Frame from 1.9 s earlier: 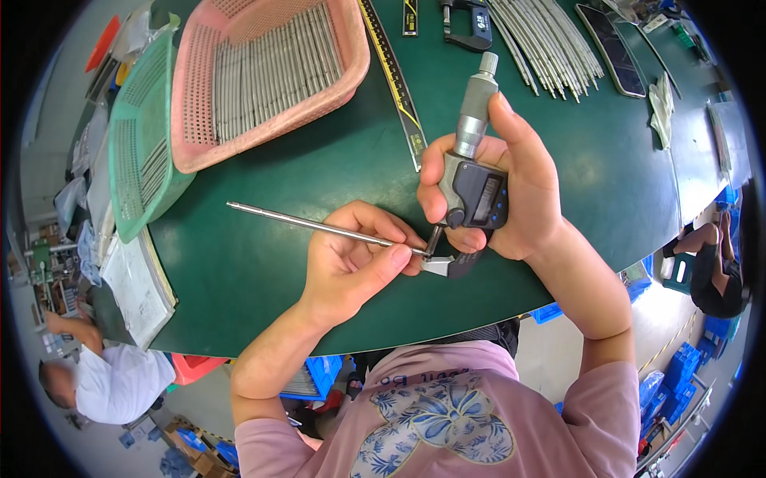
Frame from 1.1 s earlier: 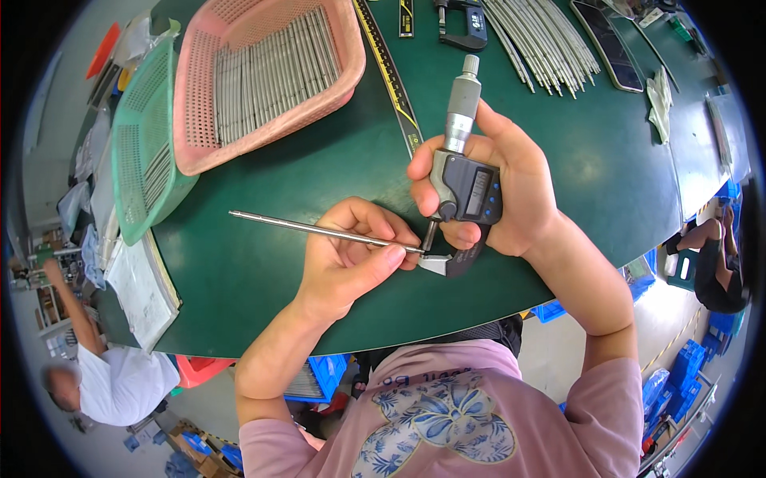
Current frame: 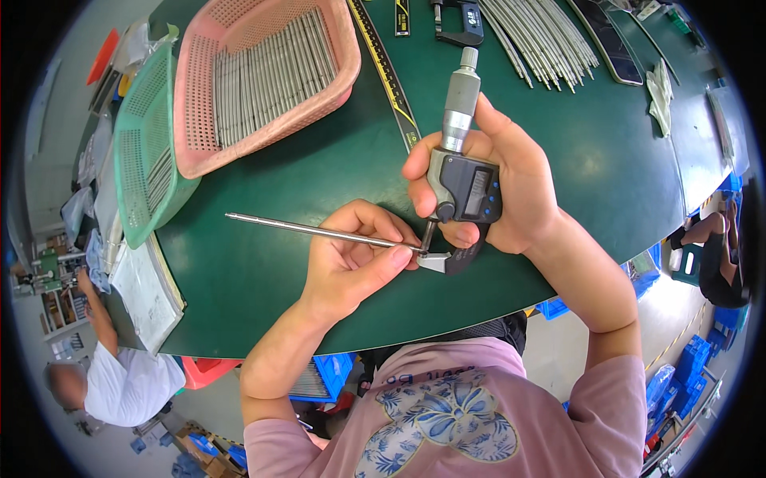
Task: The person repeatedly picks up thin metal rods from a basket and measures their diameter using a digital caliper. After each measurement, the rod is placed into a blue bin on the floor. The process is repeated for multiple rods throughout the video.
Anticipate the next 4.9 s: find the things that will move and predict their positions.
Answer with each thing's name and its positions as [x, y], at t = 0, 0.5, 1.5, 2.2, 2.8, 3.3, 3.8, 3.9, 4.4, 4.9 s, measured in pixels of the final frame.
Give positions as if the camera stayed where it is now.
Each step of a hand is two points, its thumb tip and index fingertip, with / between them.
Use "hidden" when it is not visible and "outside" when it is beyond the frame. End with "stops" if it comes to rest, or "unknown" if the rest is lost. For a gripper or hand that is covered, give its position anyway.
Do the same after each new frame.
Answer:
grey digital micrometer: [461, 180] [464, 182] [462, 185] [472, 173] [479, 172] [478, 163] [477, 166] [478, 167] [475, 171] [468, 173]
thin steel rod: [329, 231] [329, 231] hidden [312, 217] [310, 178] [308, 204] [327, 213] stops
right hand: [485, 91]/[417, 172] [490, 87]/[422, 176] [482, 90]/[421, 178] [498, 90]/[413, 160] [497, 128]/[413, 145] [514, 82]/[432, 139] [504, 85]/[440, 142] [507, 83]/[439, 147] [503, 80]/[438, 161] [496, 84]/[429, 159]

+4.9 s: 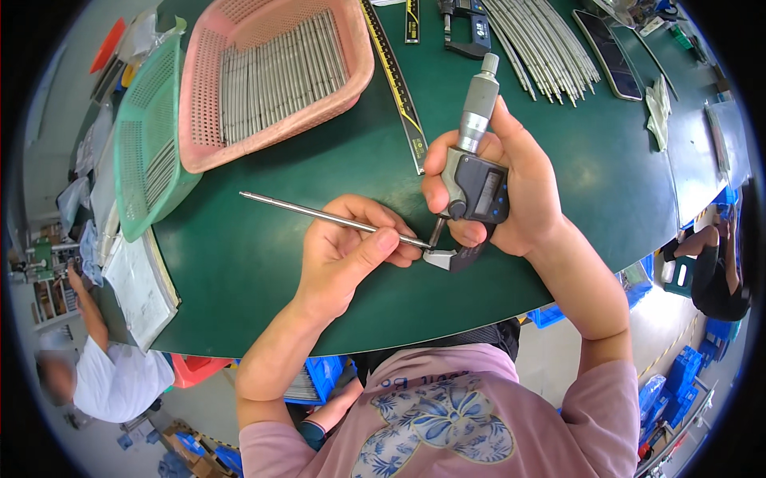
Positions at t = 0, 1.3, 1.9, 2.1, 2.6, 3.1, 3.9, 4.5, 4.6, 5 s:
grey digital micrometer: [473, 180] [471, 187] [471, 186] [468, 186] [473, 190] [479, 180] [463, 187] [505, 181] [505, 166] [505, 139]
thin steel rod: [336, 219] [336, 235] [340, 234] [338, 238] [346, 243] [198, 219] hidden hidden hidden hidden
left hand: [391, 233]/[384, 222] [388, 245]/[388, 224] [389, 243]/[395, 227] [389, 249]/[392, 228] [396, 260]/[398, 229] [250, 199]/[241, 183] [150, 148]/[149, 139] [367, 130]/[353, 113] [364, 125]/[352, 105] [344, 127]/[333, 110]
right hand: [503, 96]/[435, 165] [495, 98]/[433, 181] [494, 97]/[430, 179] [488, 104]/[426, 177] [494, 98]/[432, 185] [509, 96]/[447, 154] [493, 116]/[436, 161] [542, 92]/[478, 121] [539, 77]/[472, 108] [541, 70]/[468, 94]

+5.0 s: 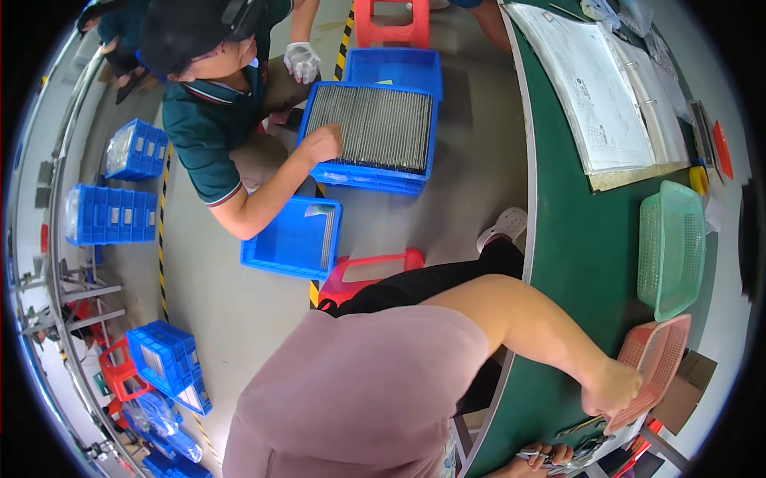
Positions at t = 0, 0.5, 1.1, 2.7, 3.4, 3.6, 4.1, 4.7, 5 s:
grey digital micrometer: [541, 455] [537, 460] [537, 470] [524, 467] [534, 444] [536, 454] [529, 466] stops
small clear plastic tube with blue cap: hidden hidden hidden [606, 205] [579, 374] [569, 419] [558, 413] [536, 423] [569, 403]
left hand: [598, 406]/[605, 401] [603, 403]/[607, 397] [348, 162]/[342, 157] [568, 218]/[556, 205] [585, 361]/[589, 355] [564, 413]/[569, 407] [553, 409]/[566, 405] [529, 420]/[542, 409] [556, 414]/[561, 396]
right hand: [562, 477]/[573, 452] outside/[570, 454] outside/[565, 458] [526, 463]/[537, 463] [525, 456]/[545, 458] [529, 459]/[554, 465] [550, 424]/[563, 420] [532, 432]/[535, 434] [544, 440]/[556, 443]

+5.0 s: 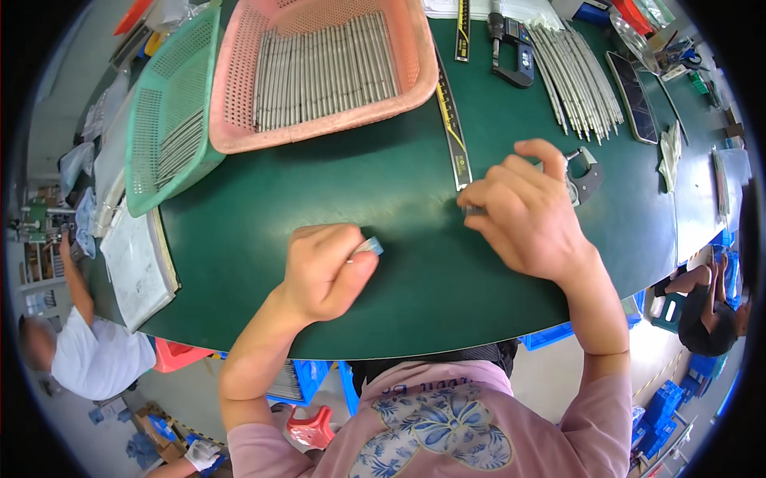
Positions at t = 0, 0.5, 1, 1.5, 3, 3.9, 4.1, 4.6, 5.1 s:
small clear plastic tube with blue cap: [371, 247] [423, 249] [421, 255] [419, 254] [423, 214] [497, 123] [622, 62] hidden hidden
left hand: [394, 264]/[363, 265] [410, 252]/[391, 251] [401, 253]/[389, 248] [397, 250]/[384, 247] [398, 215]/[384, 227] [416, 201]/[409, 197] [396, 209]/[392, 210] [421, 221]/[415, 217] [446, 208]/[439, 199]
right hand: [469, 234]/[470, 214] [439, 263]/[439, 246] [427, 259]/[423, 243] [424, 263]/[419, 245] [444, 227]/[452, 207] [524, 159]/[523, 116] [617, 79]/[625, 67] [650, 26]/[648, 33] [591, 155]/[598, 146]

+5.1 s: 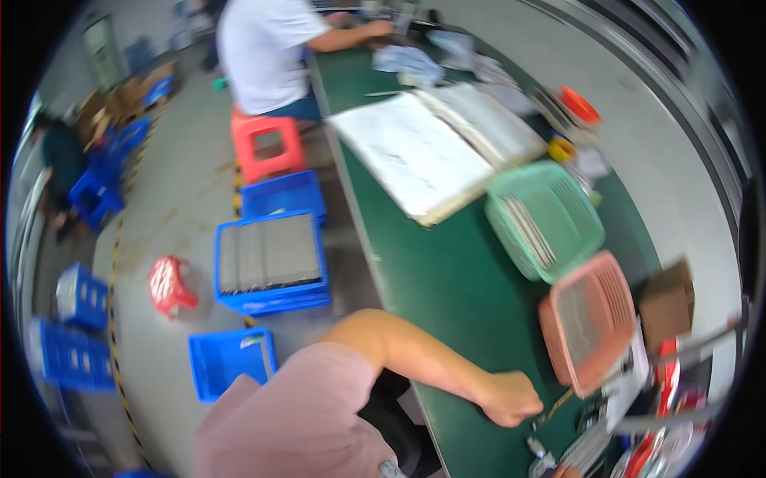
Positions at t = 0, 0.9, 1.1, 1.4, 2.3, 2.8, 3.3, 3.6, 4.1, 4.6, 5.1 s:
grey digital micrometer: [545, 460] [529, 463] [529, 453] [530, 440] outside [561, 449] [540, 456] [526, 452] [538, 448] stops
thin steel rod: hidden hidden hidden hidden [588, 353] [559, 368] [536, 387] [532, 381] [528, 390] stops
left hand: [517, 416]/[520, 411] [531, 396]/[533, 397] [571, 359]/[570, 358] [569, 337]/[559, 324] [596, 354]/[589, 363] [564, 391]/[562, 389] [540, 407]/[532, 409] [541, 398]/[531, 402] [532, 403]/[523, 407] stops
right hand: [561, 469]/[564, 471] [522, 462]/[543, 459] [522, 457]/[538, 454] [529, 449]/[543, 445] outside [607, 449]/[585, 432] [572, 449]/[562, 434] [561, 447]/[549, 430] [569, 447]/[551, 433] stops

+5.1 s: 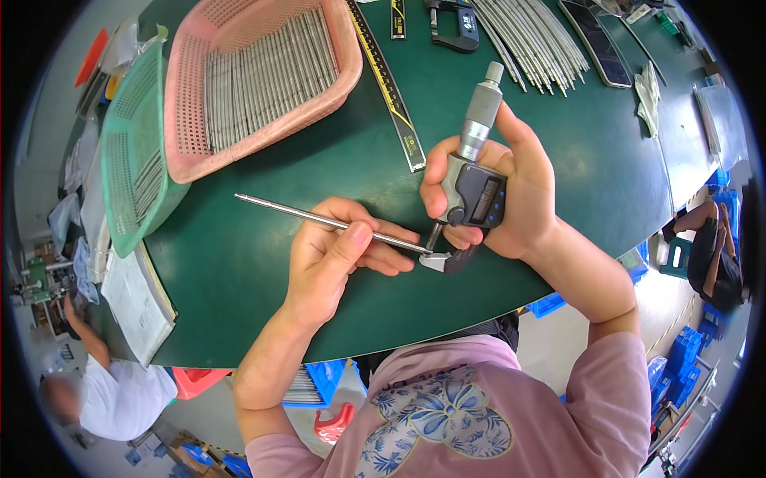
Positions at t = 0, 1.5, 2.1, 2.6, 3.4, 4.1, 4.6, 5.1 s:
thin steel rod: [334, 222] [328, 223] [329, 225] [330, 232] [328, 235] [329, 234] [329, 239] [329, 243]
left hand: [358, 222]/[371, 224] [398, 249]/[379, 223] [400, 248]/[384, 229] [402, 258]/[389, 233] [402, 257]/[389, 239] stops
right hand: [507, 97]/[439, 173] [499, 104]/[432, 181] [495, 104]/[427, 172] [490, 105]/[429, 179] [491, 108]/[424, 177] [490, 108]/[420, 177] [492, 105]/[426, 185] [485, 111]/[422, 186]

